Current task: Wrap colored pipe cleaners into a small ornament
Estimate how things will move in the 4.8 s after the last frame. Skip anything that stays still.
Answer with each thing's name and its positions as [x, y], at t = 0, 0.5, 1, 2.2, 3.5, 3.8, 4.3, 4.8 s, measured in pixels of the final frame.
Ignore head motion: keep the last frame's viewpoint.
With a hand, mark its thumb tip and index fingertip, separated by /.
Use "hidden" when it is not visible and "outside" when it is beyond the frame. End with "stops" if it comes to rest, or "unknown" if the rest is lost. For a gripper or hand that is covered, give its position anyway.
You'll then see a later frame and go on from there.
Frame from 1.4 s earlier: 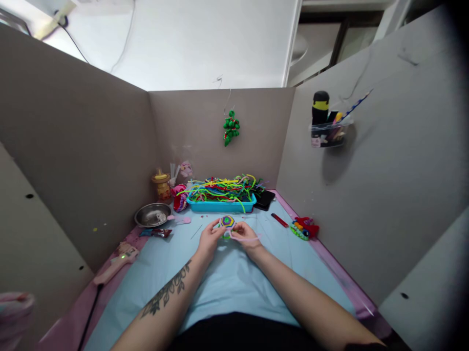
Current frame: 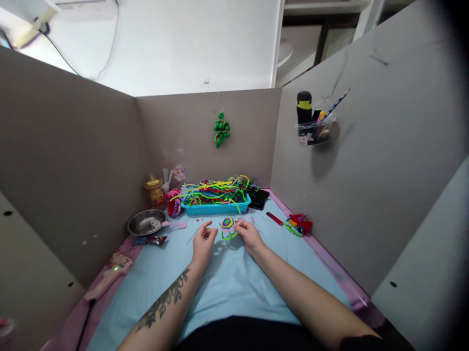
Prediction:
multicolored pipe cleaner ornament: [228, 226] [224, 226] [224, 226] [218, 225] [209, 225] stops
left hand: [219, 230]/[215, 223] [223, 233]/[222, 226] [222, 232]/[222, 227] [217, 229]/[215, 226] [208, 227]/[205, 224] stops
right hand: [234, 225]/[236, 228] [227, 231]/[230, 232] [228, 231]/[229, 234] [233, 227]/[232, 229] [245, 219]/[244, 226] [245, 221]/[246, 228] [242, 221]/[243, 224] [247, 217]/[248, 224]

